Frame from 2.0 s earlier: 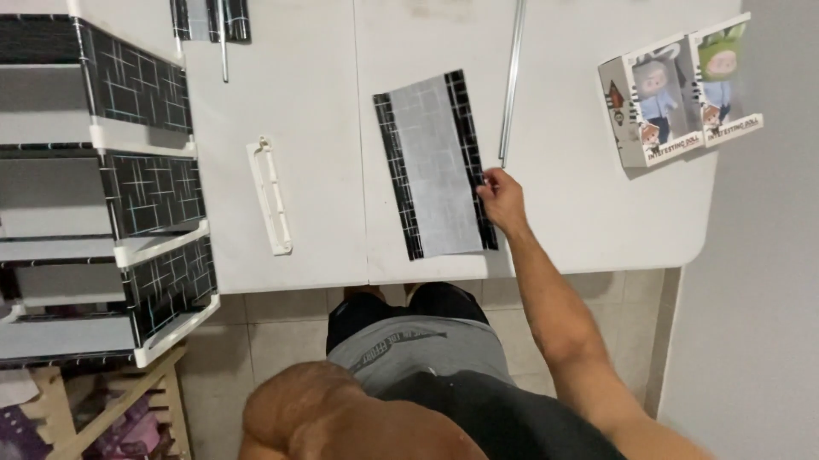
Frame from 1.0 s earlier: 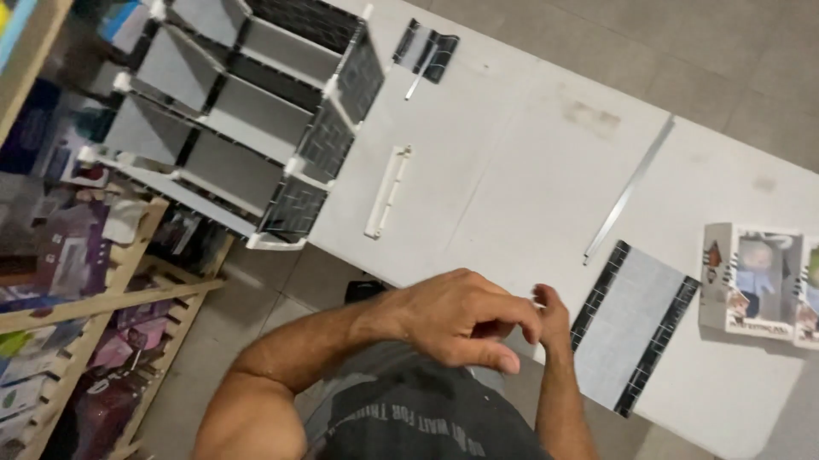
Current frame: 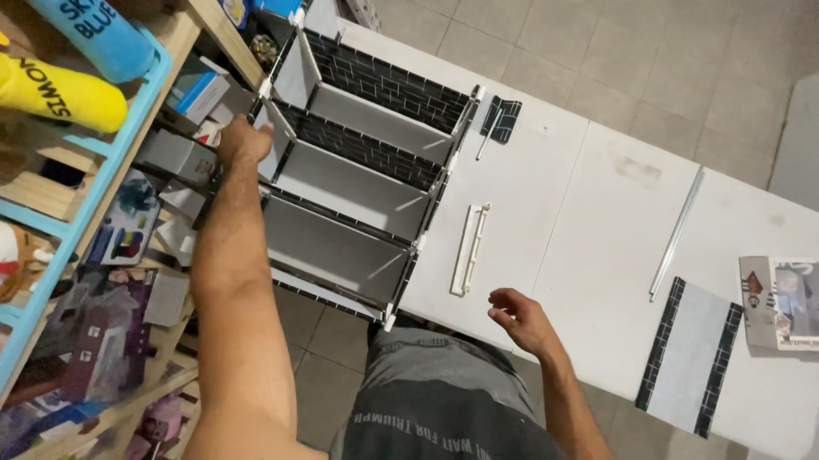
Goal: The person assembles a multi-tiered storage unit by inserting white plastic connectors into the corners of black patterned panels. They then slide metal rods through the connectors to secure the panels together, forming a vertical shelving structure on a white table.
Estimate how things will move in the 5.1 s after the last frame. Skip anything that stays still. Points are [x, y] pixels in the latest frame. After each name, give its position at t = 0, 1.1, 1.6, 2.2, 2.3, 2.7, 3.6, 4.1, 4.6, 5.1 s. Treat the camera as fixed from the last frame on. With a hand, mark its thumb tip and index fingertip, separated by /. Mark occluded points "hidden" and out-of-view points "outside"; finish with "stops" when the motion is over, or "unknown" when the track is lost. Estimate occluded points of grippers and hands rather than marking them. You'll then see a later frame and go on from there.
multi-tier fabric shelving unit: [358, 179] [361, 140] [307, 175] [301, 151] [303, 148] [305, 143] [311, 170] stops
small black patterned fabric panel: [499, 119] [499, 119] [499, 119] [516, 23] [514, 25] outside [493, 351] [540, 330] [593, 361] [735, 396]
small black patterned fabric panel: [322, 18] outside outside outside outside outside hidden hidden hidden hidden
short metal rod: hidden hidden [565, 60] [549, 17] [557, 14] outside [534, 383] [690, 373] [648, 366] outside
left hand: [267, 126]/[245, 119] [230, 232]/[214, 224] [272, 313]/[280, 301] [501, 130]/[486, 115] [504, 127]/[486, 130] [513, 116]/[518, 99] [498, 360]/[526, 319] [563, 334]/[582, 321] [573, 352]/[572, 350] [595, 359]/[591, 350]
right hand: [487, 314]/[489, 296] [453, 234]/[463, 228] [515, 246]/[510, 229] [521, 70]/[511, 92] [521, 73]/[515, 95] outside [541, 400]/[540, 381] [665, 377]/[666, 372] [677, 381]/[680, 383] [763, 451]/[758, 456]

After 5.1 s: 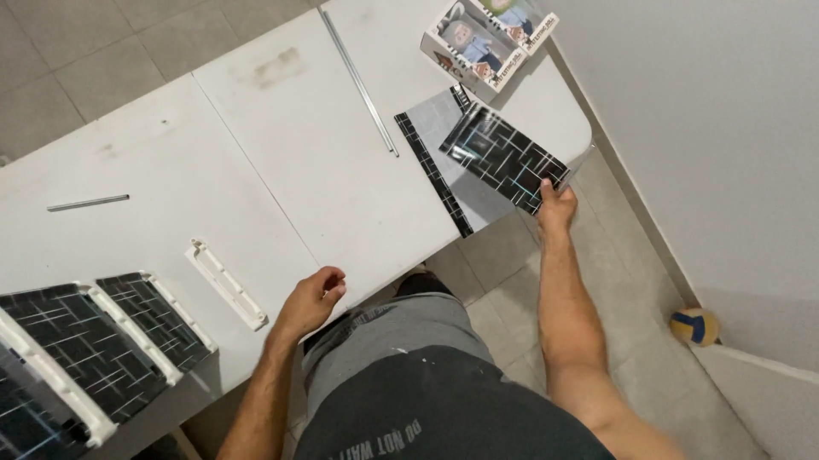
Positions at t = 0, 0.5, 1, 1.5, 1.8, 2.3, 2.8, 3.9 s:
small black patterned fabric panel: [505, 157] [526, 142] [519, 141] stops
short metal rod: [88, 202] [88, 202] [88, 202] [88, 202] [88, 202] [88, 202] [136, 97] [96, 136]
short metal rod: [575, 169] [572, 160] [395, 191] [220, 233] [111, 218] [77, 155] [139, 134] hidden
left hand: [343, 290]/[342, 279] [381, 276]/[375, 276] [391, 261]/[387, 258] [232, 227]/[237, 228] [122, 212]/[125, 216] [92, 169]/[92, 177] [176, 116]/[142, 112] [129, 164]/[104, 142]
right hand: [541, 182]/[545, 186] [556, 167]/[559, 176] [417, 202]/[417, 208] [348, 240]/[339, 223] [415, 243]/[424, 237] [412, 270]/[420, 267] [403, 268]/[414, 267] [420, 272]/[428, 271]

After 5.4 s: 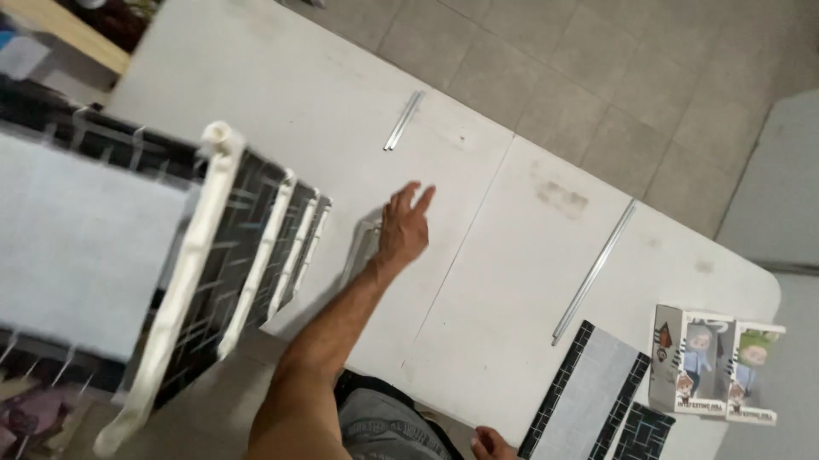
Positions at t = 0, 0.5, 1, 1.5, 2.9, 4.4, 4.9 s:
multi-tier fabric shelving unit: [141, 262] [141, 262] [141, 262] [271, 165] [265, 202] [215, 212] [161, 293]
left hand: [420, 215]/[432, 186] [290, 448]/[293, 428] outside outside outside outside outside
right hand: [471, 431]/[475, 426] [436, 409]/[435, 385] [354, 459]/[346, 442] outside outside outside unknown

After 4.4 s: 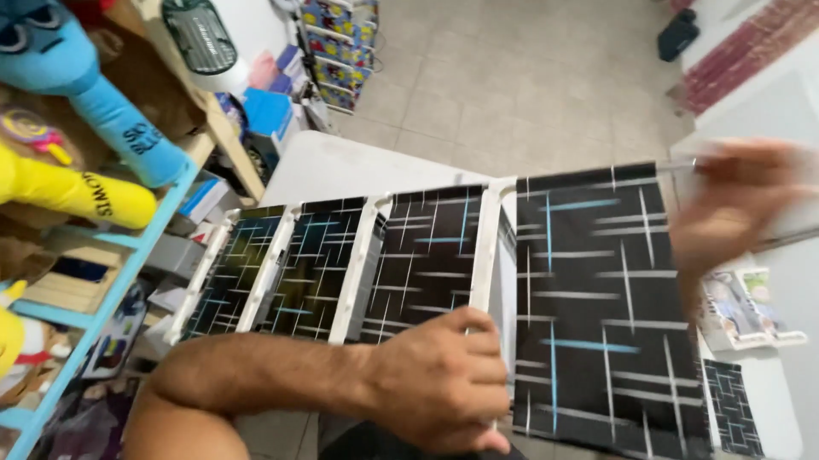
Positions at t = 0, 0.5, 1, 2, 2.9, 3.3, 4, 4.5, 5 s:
multi-tier fabric shelving unit: [365, 275] [342, 346] [344, 347] [438, 270] [431, 227] [424, 233] [394, 215] [354, 210] [354, 210]
small black patterned fabric panel: [604, 307] [609, 364] [612, 375] [632, 336] [297, 332] [258, 314] [606, 268] [476, 386] [532, 344]
short metal rod: hidden hidden hidden [605, 412] [351, 258] [299, 259] [563, 268] [526, 343] [511, 376]
short metal rod: [672, 166] [689, 264] [706, 280] [736, 216] [350, 280] [298, 277] [550, 258] [562, 311] [566, 334]
left hand: [514, 447]/[477, 410] [532, 260]/[518, 250] [533, 259]/[517, 268] [466, 124]/[456, 149] [351, 338]/[300, 251] [324, 328]/[293, 296] [262, 275]/[277, 277] [417, 371]/[424, 347] [532, 366]/[526, 343]
right hand: [600, 315]/[600, 313] [650, 272]/[620, 278] [679, 289]/[635, 299] [698, 239]/[691, 236] [319, 311]/[309, 304] [264, 302]/[276, 312] [653, 241]/[635, 245] [481, 374]/[493, 372] [548, 335]/[546, 327]

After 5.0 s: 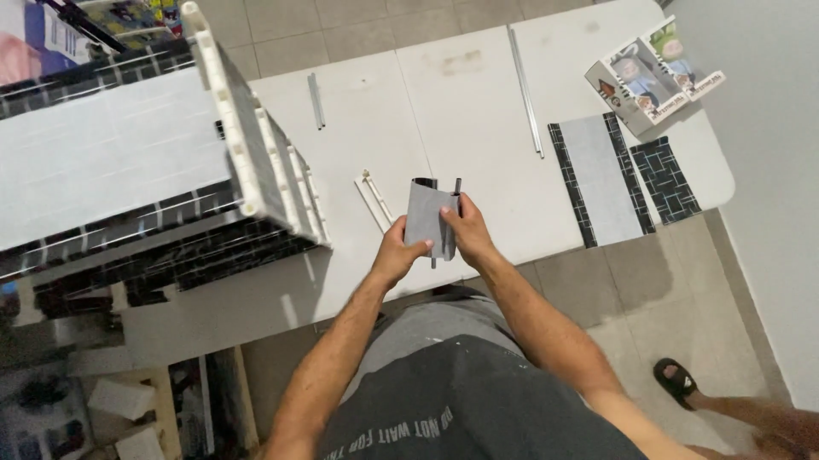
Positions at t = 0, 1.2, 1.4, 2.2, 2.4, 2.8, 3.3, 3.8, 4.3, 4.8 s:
small black patterned fabric panel: [431, 220] [537, 131] [522, 187] [449, 153] [404, 186] [359, 241] [373, 259] [427, 225] [404, 237] [418, 250]
short metal rod: [434, 256] [422, 218] [478, 163] [437, 182] [394, 240] [356, 288] [357, 256] [422, 208] [354, 128] [330, 117]
short metal rod: [457, 194] [537, 97] [488, 171] [448, 202] [451, 200] [356, 150] [322, 115] stops
left hand: [436, 243]/[427, 221] [443, 229]/[439, 231] [493, 190]/[480, 172] [443, 185]/[438, 186] [407, 237]/[400, 237] [357, 291]/[359, 288] [360, 273]/[353, 282] [418, 225]/[413, 229] [409, 282]/[412, 290] [414, 273]/[411, 277]
right hand: [442, 204]/[441, 195] [538, 136]/[526, 133] [494, 172]/[484, 161] [461, 218]/[452, 213] [447, 224]/[445, 223] [370, 168]/[372, 168] [338, 150]/[340, 145] [433, 198]/[428, 201] [365, 141]/[358, 141] [444, 257]/[425, 258]

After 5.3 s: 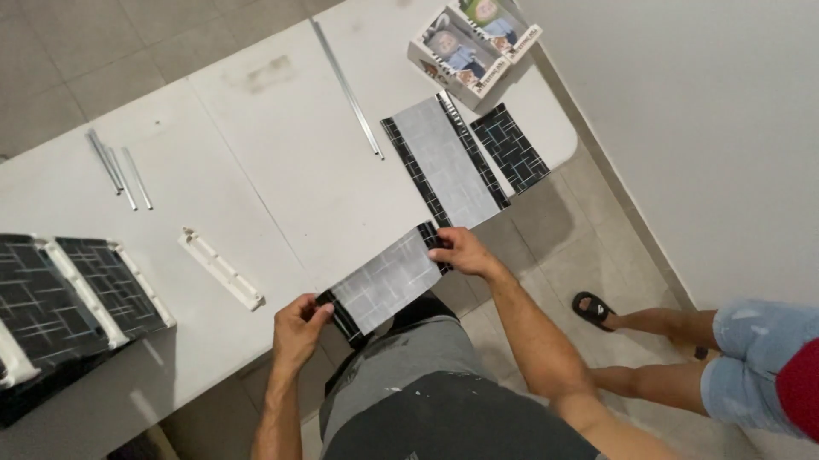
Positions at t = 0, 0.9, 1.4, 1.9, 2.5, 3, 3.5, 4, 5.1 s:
multi-tier fabric shelving unit: [70, 313] [70, 313] [70, 313] [70, 313] [8, 309] [95, 335] [122, 307] [74, 292] [161, 249]
small black patterned fabric panel: [384, 284] [504, 160] [502, 148] [502, 148] [502, 148] [502, 148] hidden hidden hidden
left hand: [329, 305]/[329, 300] [398, 224]/[396, 218] [334, 260]/[335, 254] [24, 394]/outside outside outside outside outside outside
right hand: [429, 253]/[433, 246] [517, 185]/[526, 189] [441, 167]/[445, 165] [171, 314]/[164, 301] outside outside outside outside outside

